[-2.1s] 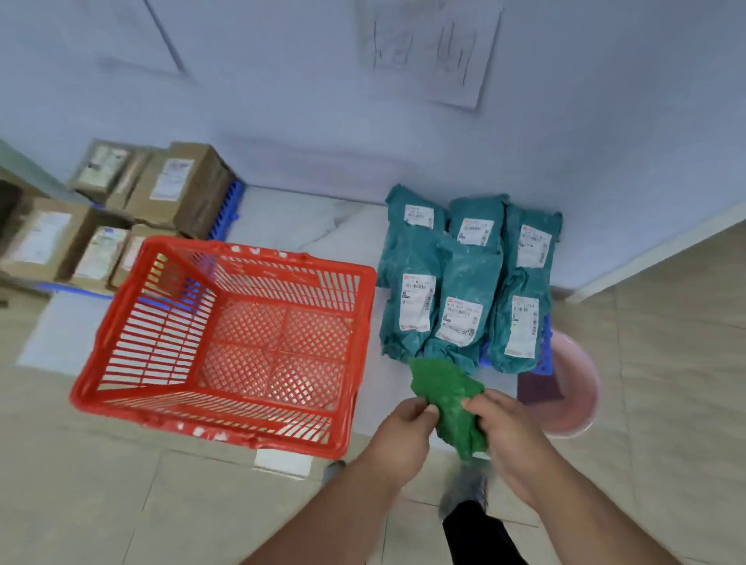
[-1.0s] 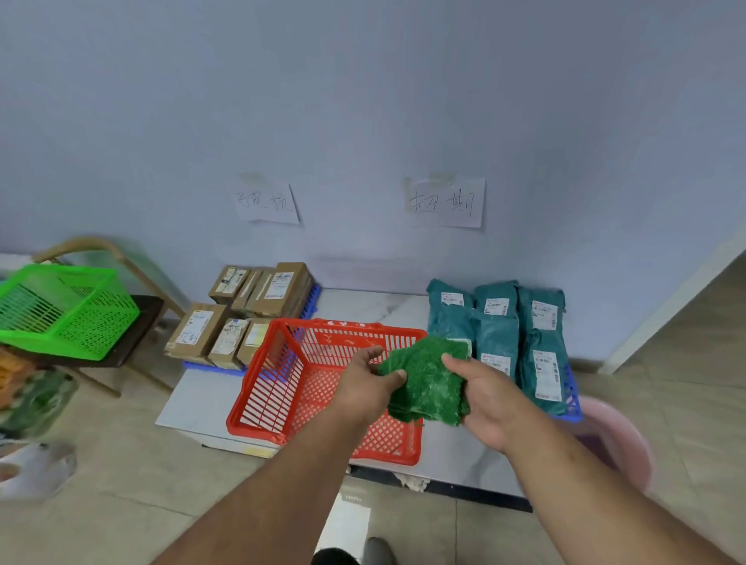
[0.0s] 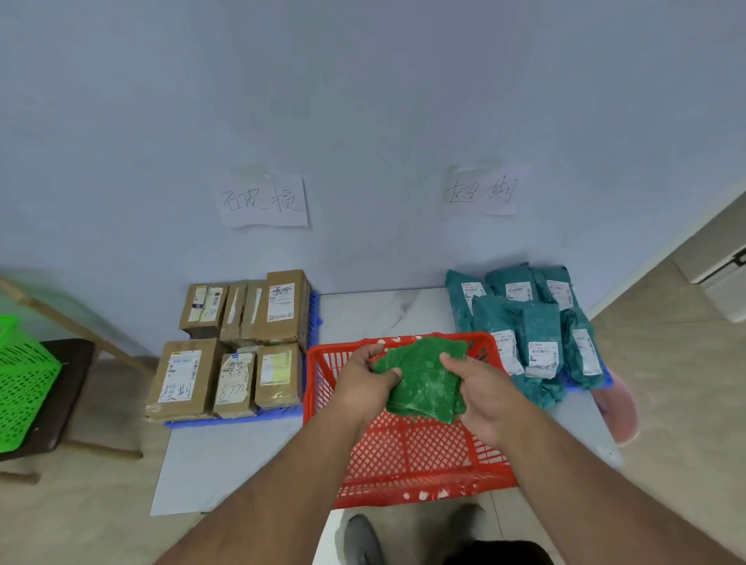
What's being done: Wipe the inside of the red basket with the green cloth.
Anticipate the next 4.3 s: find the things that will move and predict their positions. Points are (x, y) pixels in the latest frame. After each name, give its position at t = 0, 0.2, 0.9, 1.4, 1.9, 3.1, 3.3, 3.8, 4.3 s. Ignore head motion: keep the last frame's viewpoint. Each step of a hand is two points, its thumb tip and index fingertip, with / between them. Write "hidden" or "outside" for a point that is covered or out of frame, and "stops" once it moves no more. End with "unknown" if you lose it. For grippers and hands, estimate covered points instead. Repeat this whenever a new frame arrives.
green cloth: (424, 377) (420, 380) (445, 353) (416, 337) (387, 340) (396, 396) (430, 334) (385, 339) (408, 342)
left hand: (397, 369)/(384, 345) (396, 372)/(383, 350) (362, 362)/(354, 332) (362, 362)/(351, 328) (362, 361)/(350, 328) (357, 365)/(350, 327) (362, 363)/(351, 327) (362, 364)/(351, 328) (362, 370)/(353, 329)
right hand: (439, 358)/(422, 361) (435, 360)/(419, 362) (445, 353)/(444, 352) (411, 358)/(414, 337) (388, 363)/(383, 345) (411, 375)/(411, 378) (425, 341)/(428, 343) (381, 359)/(384, 336) (401, 365)/(411, 349)

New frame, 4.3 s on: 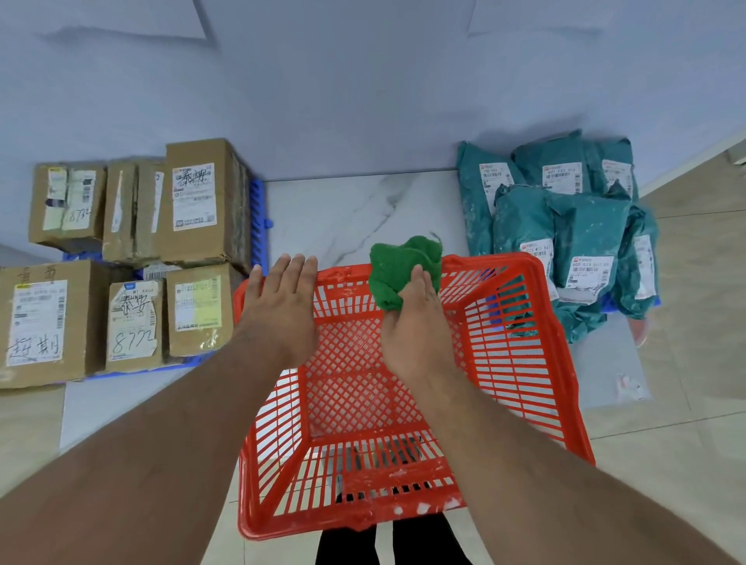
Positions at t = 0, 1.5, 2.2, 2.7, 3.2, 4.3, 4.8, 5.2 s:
green cloth: (403, 269) (432, 292) (430, 293) (368, 310) (342, 328) (451, 502) (433, 509) (398, 507)
left hand: (328, 314)/(310, 248) (324, 270)/(319, 270) (321, 267)/(324, 266) (319, 267)/(320, 267) (319, 268)/(323, 267) (331, 526)/(334, 491) (330, 517)/(334, 485) (334, 518)/(333, 501)
right hand: (392, 309)/(408, 279) (441, 282)/(431, 283) (444, 281)/(439, 274) (383, 301)/(373, 300) (359, 322)/(343, 316) outside outside/(456, 518) (402, 549)/(400, 479)

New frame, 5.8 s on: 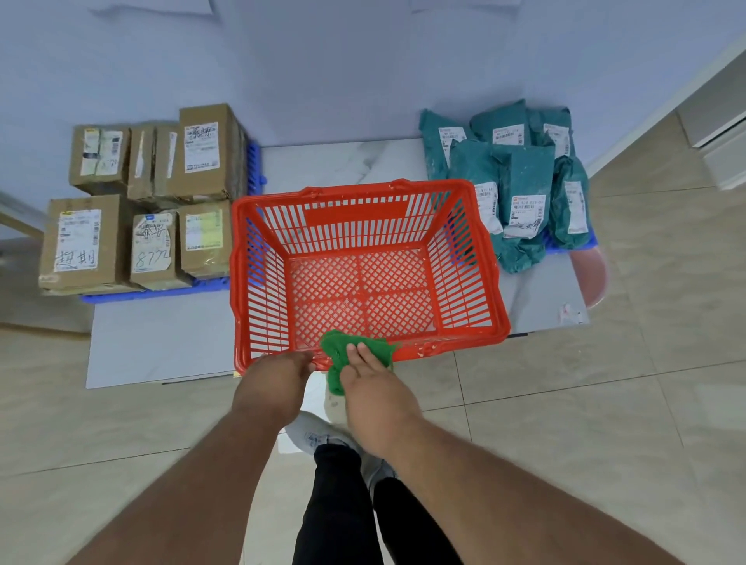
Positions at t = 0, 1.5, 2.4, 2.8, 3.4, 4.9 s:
green cloth: (350, 355) (417, 350) (421, 367) (405, 360) (413, 307) (363, 333)
left hand: (309, 360)/(311, 356) (311, 358)/(308, 354) (313, 357)/(311, 350) (311, 358)/(309, 358) (312, 357)/(315, 354) (336, 361)/(324, 330)
right hand: (360, 388)/(349, 350) (414, 367)/(417, 368) (427, 442)/(428, 414) (394, 373)/(402, 381) (426, 295)/(432, 299) (357, 322)/(362, 336)

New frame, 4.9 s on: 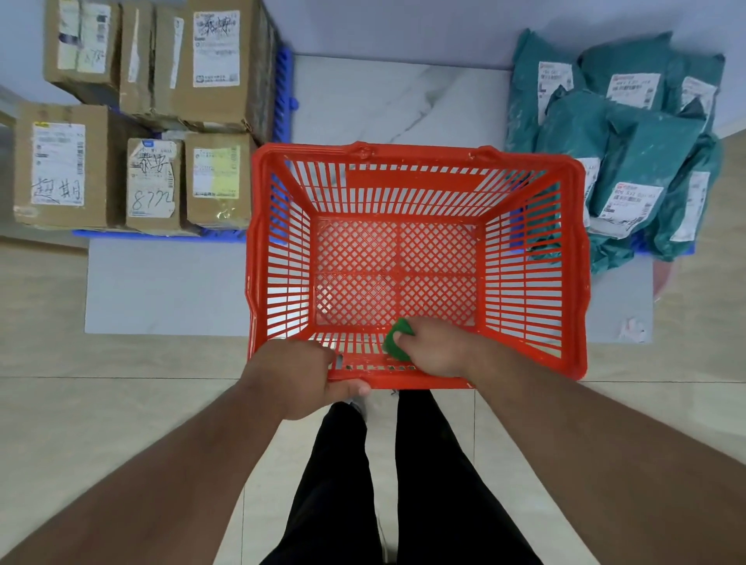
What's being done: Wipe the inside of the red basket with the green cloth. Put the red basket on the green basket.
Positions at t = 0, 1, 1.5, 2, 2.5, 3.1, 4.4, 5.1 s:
green cloth: (399, 340) (369, 347) (351, 347) (429, 346) (455, 347) (430, 342) (606, 331) (648, 277)
red plastic basket: (410, 266) (412, 267) (410, 267) (408, 271) (410, 270) (413, 272) (422, 292) (437, 284)
left hand: (367, 384)/(352, 328) (366, 385)/(349, 333) (368, 383)/(336, 330) (368, 385)/(340, 312) (369, 381)/(342, 305) (370, 382)/(345, 306) (316, 334)/(302, 304) (338, 291)/(314, 273)
right hand: (395, 329)/(396, 340) (376, 342)/(381, 344) (354, 343)/(357, 351) (423, 338)/(429, 348) (456, 343)/(460, 341) (431, 337)/(435, 345) (632, 311)/(621, 295) (673, 260)/(660, 258)

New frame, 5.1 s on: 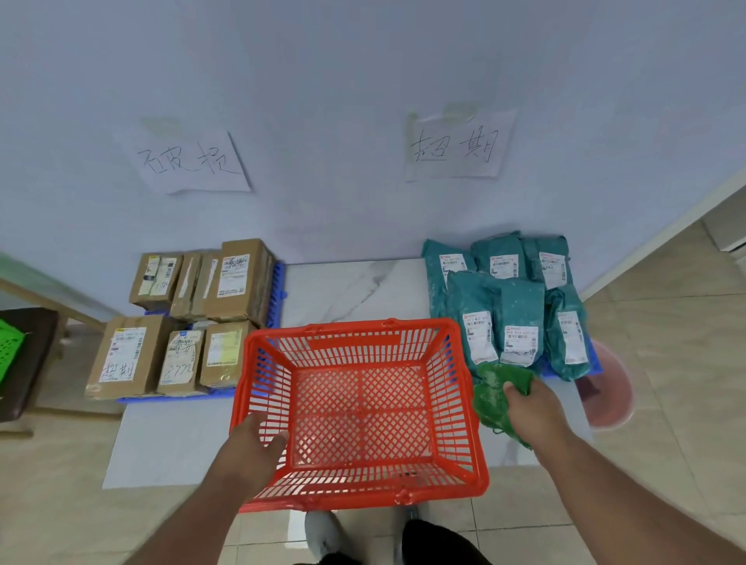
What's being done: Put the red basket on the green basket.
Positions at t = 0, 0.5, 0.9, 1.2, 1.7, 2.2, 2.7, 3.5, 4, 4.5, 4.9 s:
green cloth: (499, 396) (490, 409) (482, 404) (504, 373) (431, 302) (142, 408) outside outside outside outside outside
red plastic basket: (359, 415) (357, 414) (356, 408) (363, 395) (253, 391) outside outside outside outside outside outside
left hand: (286, 425)/(273, 414) (266, 408)/(255, 409) (258, 401)/(253, 405) (226, 389)/(236, 393) (5, 481)/(45, 451) outside outside outside outside outside outside
right hand: (508, 383)/(504, 382) (486, 397)/(481, 408) (478, 389)/(468, 401) (498, 357)/(494, 365) (411, 278)/(407, 292) (88, 383)/(115, 393) outside outside outside outside outside

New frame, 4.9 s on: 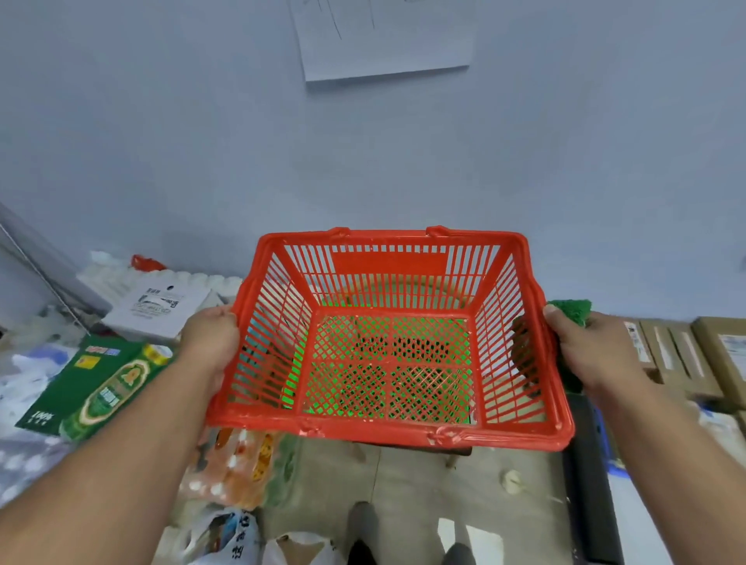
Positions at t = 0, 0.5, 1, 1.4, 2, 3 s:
green cloth: (564, 335) (500, 335) (483, 326) (487, 345) (482, 377) (486, 371)
red plastic basket: (390, 345) (358, 331) (362, 324) (371, 339) (374, 359) (375, 362)
left hand: (236, 322)/(259, 315) (243, 310)/(260, 303) (268, 305)/(282, 304) (284, 317)/(296, 314) (308, 345)/(308, 341) (305, 348)/(307, 351)
right hand: (542, 299)/(543, 337) (486, 308)/(487, 334) (474, 307)/(472, 321) (478, 327)/(478, 345) (472, 361)/(475, 372) (494, 359)/(497, 370)

